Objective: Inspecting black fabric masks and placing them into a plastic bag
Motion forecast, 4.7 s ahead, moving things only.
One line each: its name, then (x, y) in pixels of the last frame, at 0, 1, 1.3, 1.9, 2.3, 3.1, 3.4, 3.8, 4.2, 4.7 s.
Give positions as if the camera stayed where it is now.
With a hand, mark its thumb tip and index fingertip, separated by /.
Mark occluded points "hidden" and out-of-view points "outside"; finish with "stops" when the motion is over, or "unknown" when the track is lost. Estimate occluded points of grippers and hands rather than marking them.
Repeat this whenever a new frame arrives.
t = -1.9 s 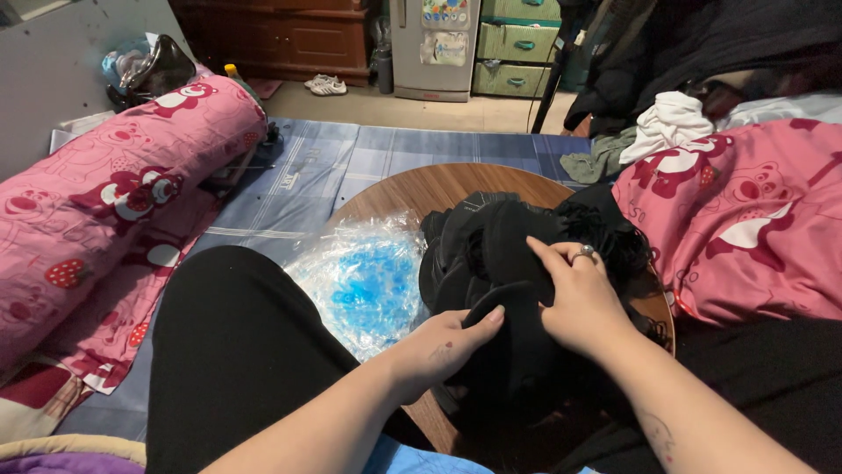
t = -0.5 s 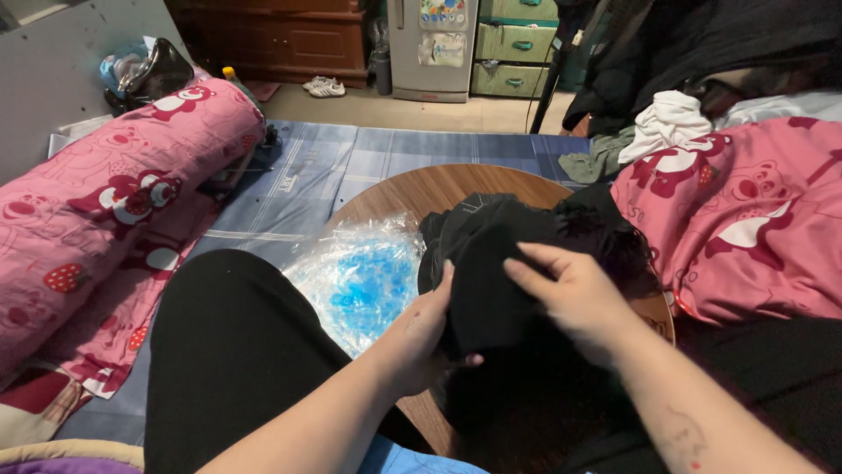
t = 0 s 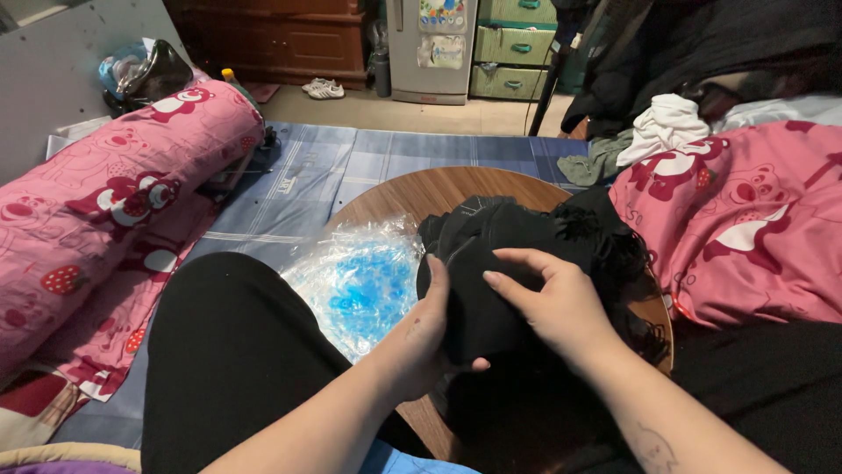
stack of black fabric masks: (484, 316) (482, 308) (497, 327) (481, 295) (493, 319) (490, 318) (491, 318) (481, 331) (484, 316) (485, 317)
black fabric mask: hidden hidden hidden hidden (517, 237) (525, 243) (585, 218) (510, 271) (492, 290) hidden
left hand: (434, 254)/(498, 277) (491, 298)/(498, 309) (498, 295)/(499, 343) (445, 256)/(468, 290) (472, 275)/(496, 310) (472, 273)/(491, 323) (474, 274)/(496, 329) (465, 269)/(499, 317) (437, 249)/(491, 278) (476, 265)/(497, 288)
right hand: (489, 277)/(492, 255) (495, 273)/(494, 235) (490, 280)/(473, 270) (522, 262)/(516, 257) (527, 304)/(532, 247) (548, 261)/(544, 252) (613, 221)/(603, 249) (537, 229)/(534, 215) (497, 264)/(504, 238) (497, 266)/(492, 242)

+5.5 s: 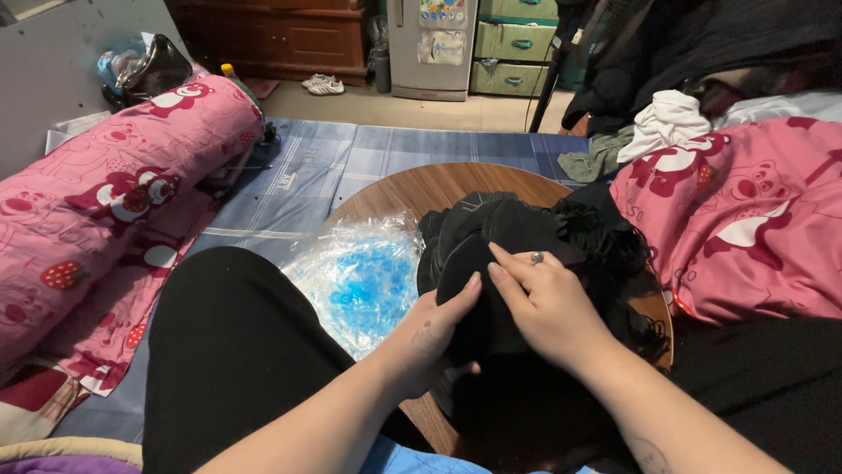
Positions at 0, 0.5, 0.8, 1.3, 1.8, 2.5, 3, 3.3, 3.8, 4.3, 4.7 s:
stack of black fabric masks: (482, 305) (493, 320) (492, 324) (479, 291) (499, 324) (497, 317) (486, 310) (483, 306) (482, 323) (486, 314) (487, 312)
black fabric mask: hidden hidden hidden hidden (518, 237) (518, 237) (552, 230) (557, 224) (502, 295) (489, 304) hidden
left hand: (484, 274)/(498, 303) (495, 292)/(491, 323) (494, 294)/(497, 323) (465, 253)/(466, 286) (489, 297)/(500, 320) (479, 287)/(482, 319) (476, 279)/(491, 310) (473, 276)/(491, 306) (473, 268)/(489, 318) (430, 246)/(490, 280) (418, 245)/(489, 268)
right hand: (496, 272)/(488, 247) (492, 275)/(474, 251) (495, 280)/(473, 259) (516, 285)/(518, 280) (520, 297)/(529, 243) (543, 276)/(529, 254) (581, 237)/(588, 229) (601, 219)/(598, 219) (519, 268)/(515, 253) (500, 275)/(499, 261) (499, 275)/(498, 261)

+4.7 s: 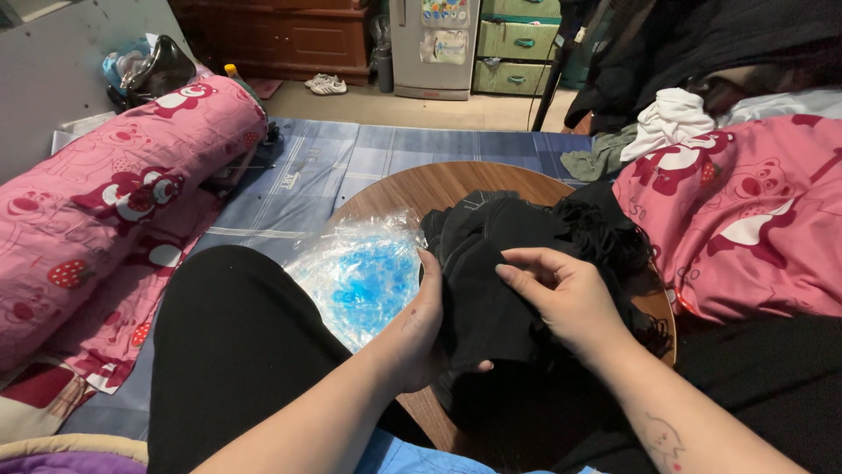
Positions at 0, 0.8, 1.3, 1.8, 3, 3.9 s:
stack of black fabric masks: (489, 311) (489, 311) (489, 314) (496, 324) (480, 288) (505, 328)
left hand: (420, 244)/(491, 267) (496, 291)/(503, 309) (494, 290)/(501, 313) (496, 294)/(493, 335) (453, 242)/(469, 286) (492, 289)/(505, 338)
right hand: (501, 273)/(500, 259) (501, 273)/(500, 263) (499, 276)/(496, 253) (491, 282)/(474, 257) (520, 278)/(517, 266) (523, 290)/(516, 239)

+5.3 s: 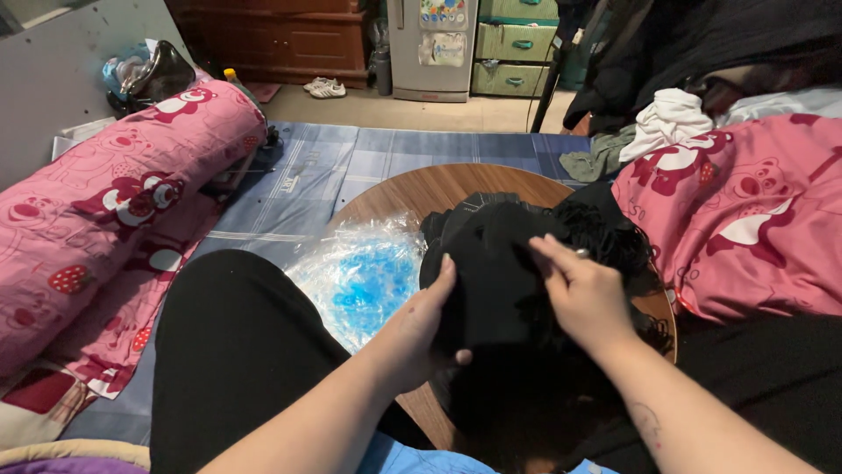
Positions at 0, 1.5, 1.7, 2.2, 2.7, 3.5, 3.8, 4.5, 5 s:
stack of black fabric masks: (487, 300) (494, 305) (492, 308) (493, 311) (489, 311) (500, 317) (483, 282) (509, 322) (509, 314)
left hand: (453, 252)/(490, 296) (440, 247)/(494, 268) (468, 254)/(504, 302) (495, 289)/(502, 316) (489, 281)/(495, 314) (486, 281)/(500, 310) (451, 246)/(461, 290) (510, 300)/(502, 329) (445, 275)/(442, 316)
right hand: (552, 267)/(533, 242) (504, 277)/(497, 245) (502, 279)/(496, 245) (500, 283)/(494, 246) (499, 283)/(494, 257) (499, 296)/(501, 238) (537, 290)/(529, 267) (513, 304)/(495, 283) (511, 289)/(509, 286)

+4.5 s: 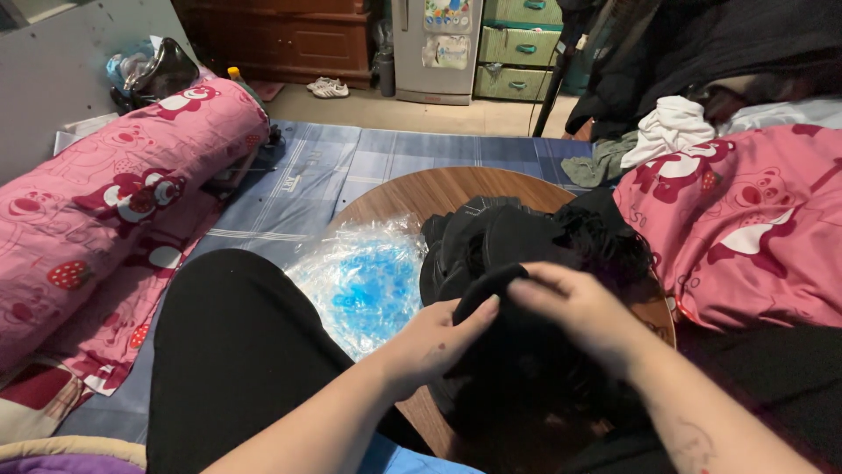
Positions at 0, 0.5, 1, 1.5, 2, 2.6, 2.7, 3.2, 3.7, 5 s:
stack of black fabric masks: (508, 323) (507, 315) (509, 313) (508, 313) (509, 313) (510, 314) (512, 309) (520, 307) (535, 285) (542, 310)
clear plastic bag with blue print: hidden hidden (361, 275) (362, 275) (363, 279) (381, 265) (400, 271) (470, 268) (493, 264) (472, 288)
left hand: (509, 301)/(501, 330) (444, 275)/(441, 316) (385, 308)/(372, 305) (382, 326)/(373, 314) (380, 340)/(374, 327) (407, 252)/(405, 251) (430, 262)/(430, 233) (474, 306)/(487, 286) (429, 250)/(436, 273) (419, 249)/(454, 254)
right hand: (512, 305)/(494, 283) (510, 290)/(508, 288) (506, 288)/(505, 288) (506, 289)/(506, 289) (506, 292)/(505, 290) (509, 287)/(502, 286) (514, 276)/(499, 276) (512, 265)/(507, 292) (542, 250)/(537, 263) (545, 278)/(540, 282)

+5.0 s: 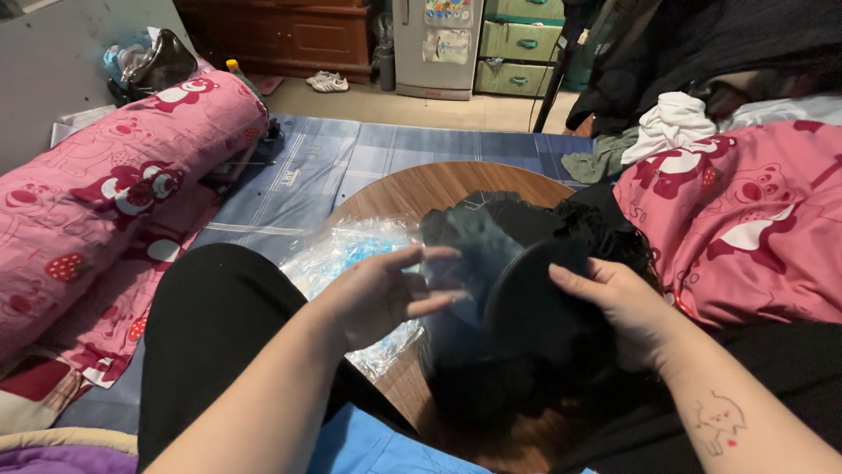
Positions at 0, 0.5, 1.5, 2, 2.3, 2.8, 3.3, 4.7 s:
stack of black fabric masks: (542, 305) (527, 313) (514, 324) (530, 329) (534, 325) (531, 293) (519, 279) (518, 294)
clear plastic bag with blue print: (471, 283) (402, 230) (456, 237) (469, 236) (475, 240) (490, 237) (491, 239) (518, 291)
left hand: (419, 244)/(454, 249) (400, 211)/(419, 213) (468, 282)/(490, 250) (486, 293)/(510, 257) (500, 306)/(528, 277) (502, 294)/(515, 267) (519, 304)/(542, 276) (447, 249)/(457, 263)
right hand: (545, 274)/(540, 278) (522, 285)/(520, 279) (494, 315)/(491, 256) (518, 292)/(499, 292) (528, 288)/(510, 281) (541, 264)/(523, 258) (528, 262)/(505, 243) (505, 285)/(511, 262)

